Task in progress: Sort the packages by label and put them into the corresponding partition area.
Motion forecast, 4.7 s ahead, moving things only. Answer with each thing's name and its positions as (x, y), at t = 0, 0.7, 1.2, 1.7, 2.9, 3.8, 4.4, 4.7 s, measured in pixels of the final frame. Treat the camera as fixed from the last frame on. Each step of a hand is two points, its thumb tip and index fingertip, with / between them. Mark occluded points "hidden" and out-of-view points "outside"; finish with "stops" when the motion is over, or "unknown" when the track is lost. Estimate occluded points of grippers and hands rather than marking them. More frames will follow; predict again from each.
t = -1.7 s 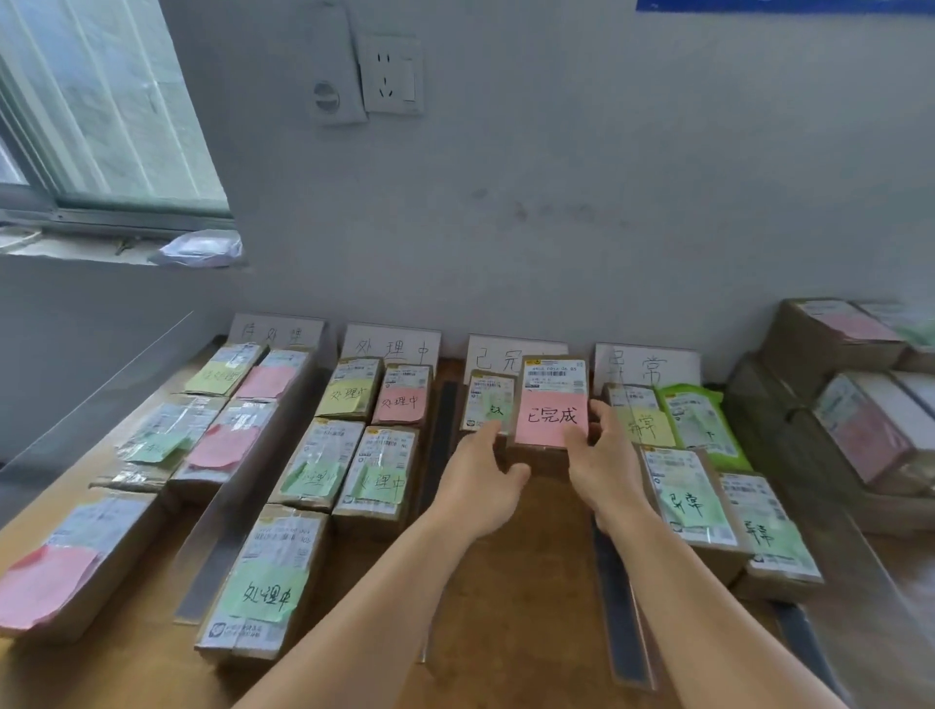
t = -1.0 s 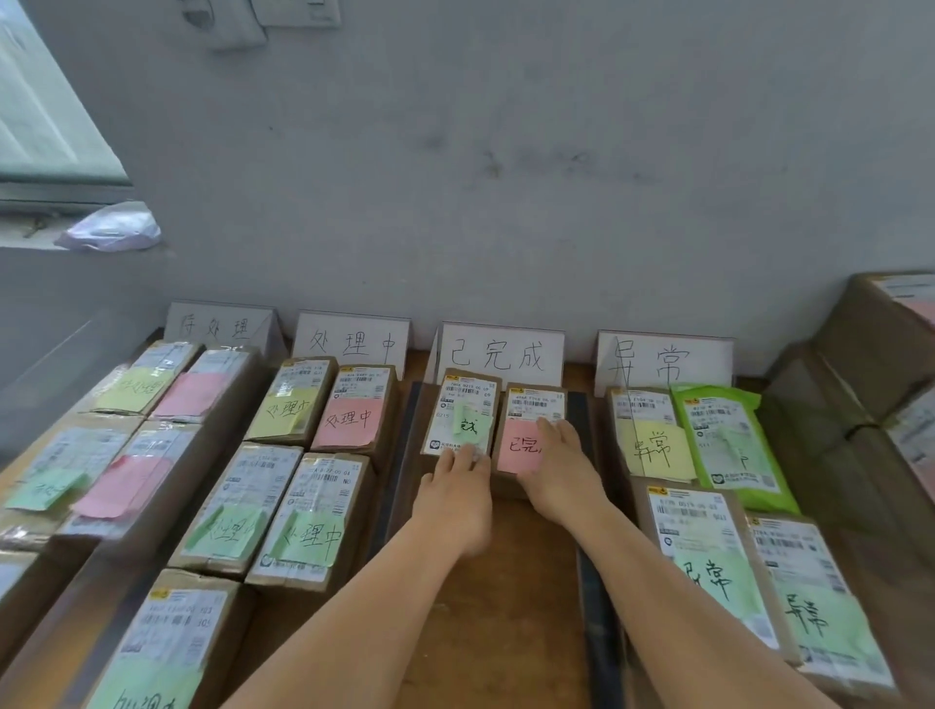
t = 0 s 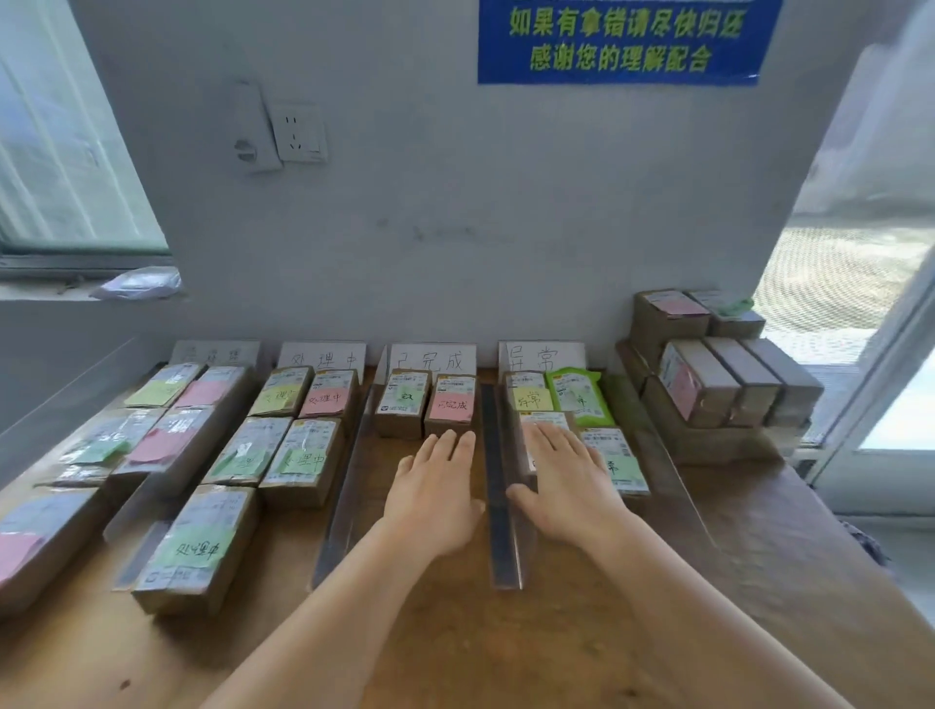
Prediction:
long cardboard box with pink 已完成 note: (698, 382) (698, 382) (698, 382) (683, 372) (672, 379) (753, 503) (715, 556) (717, 558)
cardboard box with yellow 异常 note: (783, 380) (783, 380) (783, 380) (779, 362) (784, 366) (872, 503) (853, 568) (845, 569)
left hand: (481, 490)/(468, 416) (704, 455)/(679, 379) (753, 402)/(709, 358) (741, 391)/(694, 357) (718, 385)/(680, 363) (802, 539)/(778, 502) (805, 619)/(779, 567) (821, 621)/(749, 560)
right hand: (506, 475)/(526, 407) (743, 457)/(769, 392) (798, 402)/(815, 362) (771, 385)/(794, 365) (791, 387)/(805, 381) (881, 546)/(913, 510) (867, 626)/(856, 572) (859, 619)/(873, 560)

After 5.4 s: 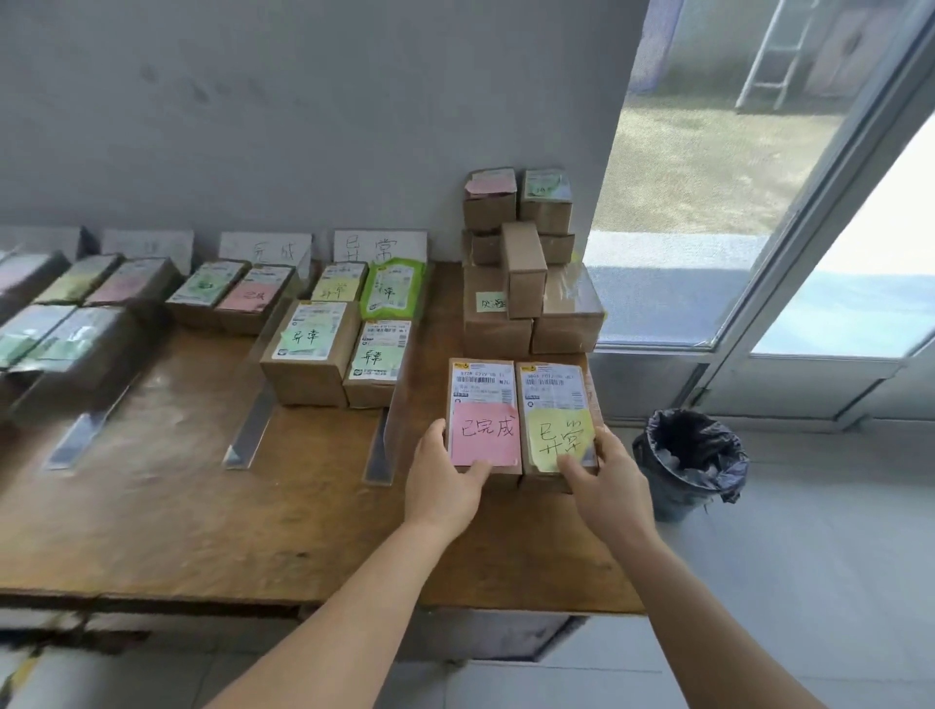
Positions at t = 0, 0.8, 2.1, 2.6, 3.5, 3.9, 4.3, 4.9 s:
long cardboard box with pink 已完成 note: (484, 418) (300, 300) (157, 388) (163, 354) (174, 354) (178, 340) (171, 347) (171, 347)
cardboard box with yellow 异常 note: (557, 420) (403, 288) (291, 444) (291, 433) stops
left hand: (489, 452)/(449, 413) (283, 348)/(233, 305) (113, 423)/(86, 392) (128, 380)/(94, 354) (145, 374)/(154, 354) (153, 369)/(168, 343) (180, 343)/(179, 290) (299, 304)/(294, 253)
right hand: (560, 454)/(577, 430) (426, 332)/(430, 288) (297, 463)/(319, 433) (139, 373)/(192, 320) (158, 377)/(176, 350) (164, 361)/(173, 333) (193, 340)/(213, 286) (316, 305)/(352, 259)

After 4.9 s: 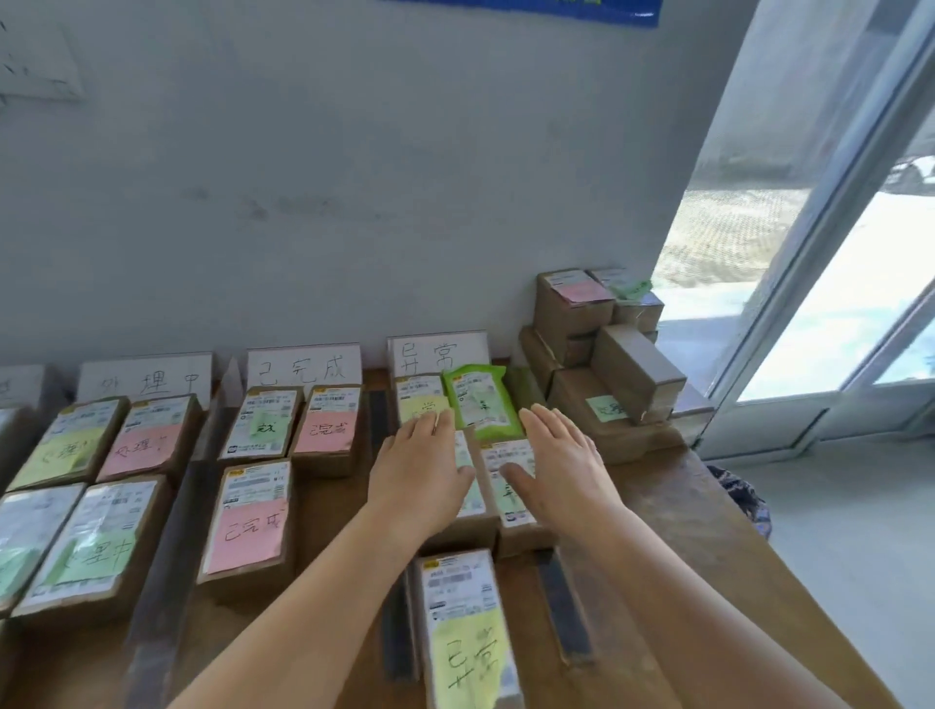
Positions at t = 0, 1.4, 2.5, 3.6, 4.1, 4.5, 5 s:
long cardboard box with green 已完成 note: (637, 373) (624, 374) (524, 315) (477, 327) (367, 415) (357, 518) (326, 529)
cardboard box with pink 待处理 note: (574, 301) (574, 301) (572, 293) (527, 292) (437, 346) (400, 391) (392, 421)
left hand: (476, 457)/(452, 395) (641, 388)/(601, 391) (526, 330)/(512, 335) (469, 353)/(463, 350) (339, 446)/(342, 436) (311, 530)/(308, 524) (347, 580)/(351, 537)
right hand: (499, 456)/(523, 396) (680, 430)/(646, 398) (563, 312)/(603, 267) (528, 321)/(552, 280) (433, 383)/(459, 338) (384, 432)/(417, 384) (369, 465)/(406, 415)

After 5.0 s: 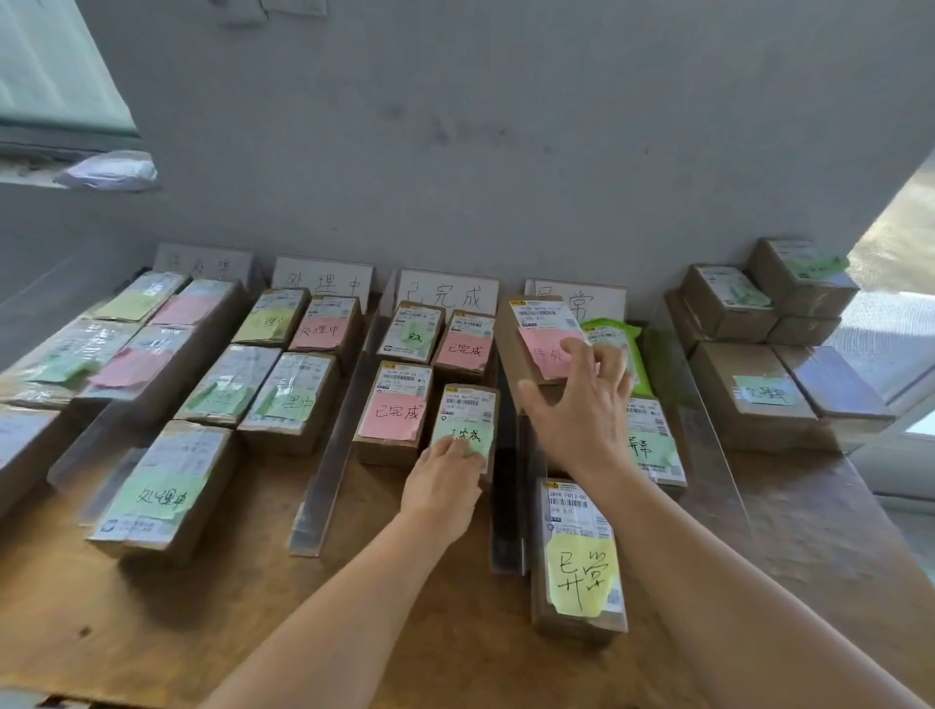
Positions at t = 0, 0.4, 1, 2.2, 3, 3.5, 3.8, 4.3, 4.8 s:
cardboard box with pink 待处理 note: (544, 346) (545, 338) (431, 309) outside (77, 469) (77, 459) stops
left hand: (476, 475)/(482, 442) (460, 453)/(475, 422) (403, 325)/(434, 327) outside outside outside outside/(19, 412) (223, 566)/(234, 456) (525, 626)/(519, 495)
right hand: (523, 379)/(563, 342) (525, 371)/(565, 332) (410, 353)/(455, 300) outside outside/(9, 490) outside/(2, 452) (8, 500)/(56, 412) (252, 567)/(320, 475) (566, 641)/(667, 551)

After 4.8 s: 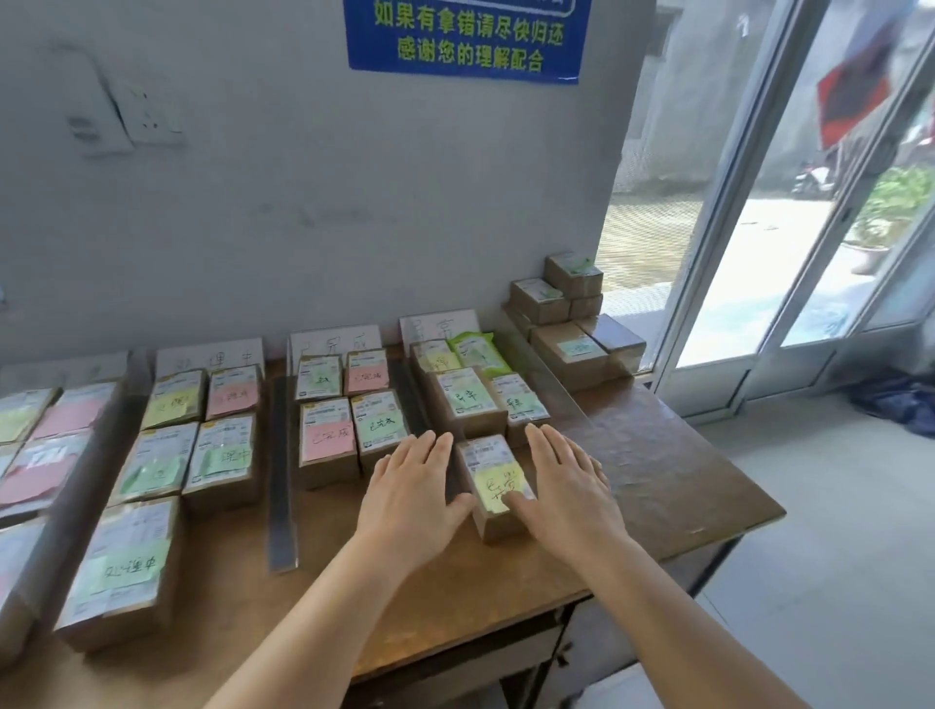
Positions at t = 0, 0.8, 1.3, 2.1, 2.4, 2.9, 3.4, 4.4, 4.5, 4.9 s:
small cardboard box with green 已完成 note: (539, 300) (539, 300) (539, 300) (536, 294) (535, 297) (534, 297) (531, 300) (519, 292) (513, 294) (484, 314)
cardboard box with green 待处理 note: (574, 273) (574, 273) (574, 273) (574, 273) (572, 270) (570, 273) (571, 272) (558, 258) (554, 258) (531, 274)
left hand: (474, 479)/(448, 413) (567, 347)/(546, 310) (578, 312)/(553, 287) (554, 300)/(540, 291) (556, 302)/(528, 289) (570, 295)/(525, 292) (569, 298)/(520, 291) (561, 294)/(513, 277) (557, 298)/(510, 278) (537, 317)/(480, 298)
right hand: (499, 483)/(533, 411) (597, 358)/(623, 323) (600, 312)/(613, 284) (571, 288)/(571, 264) (569, 287)/(574, 265) (569, 288)/(588, 268) (564, 281)/(588, 269) (569, 272)/(590, 251) (565, 274)/(586, 250) (545, 299)/(565, 264)

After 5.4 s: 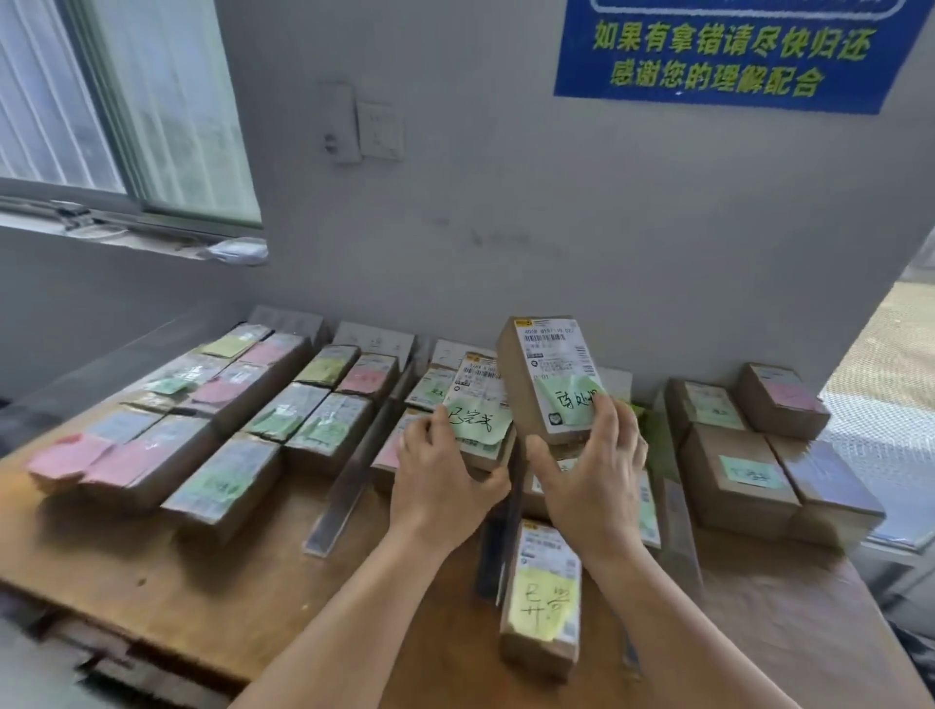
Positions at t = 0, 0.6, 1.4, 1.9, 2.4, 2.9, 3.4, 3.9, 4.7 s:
small cardboard box with green 已完成 note: (479, 411) (407, 524) (396, 521) (412, 527) stops
cardboard box with green 待处理 note: (552, 379) (503, 390) (446, 407) (274, 399) (125, 383) (158, 346) (192, 358) stops
left hand: (506, 457)/(435, 394) (431, 567)/(365, 508) (394, 509)/(363, 469) (237, 436)/(243, 411) (66, 408)/(70, 389) (103, 348)/(131, 342) (151, 357)/(165, 364) (149, 361)/(152, 336) (193, 442)/(198, 379)
right hand: (528, 437)/(597, 388) (485, 441)/(541, 397) (430, 457)/(482, 407) (230, 457)/(308, 400) (89, 441)/(146, 377) (127, 376)/(152, 346) (165, 381)/(180, 363) (162, 376)/(190, 335) (232, 451)/(290, 398)

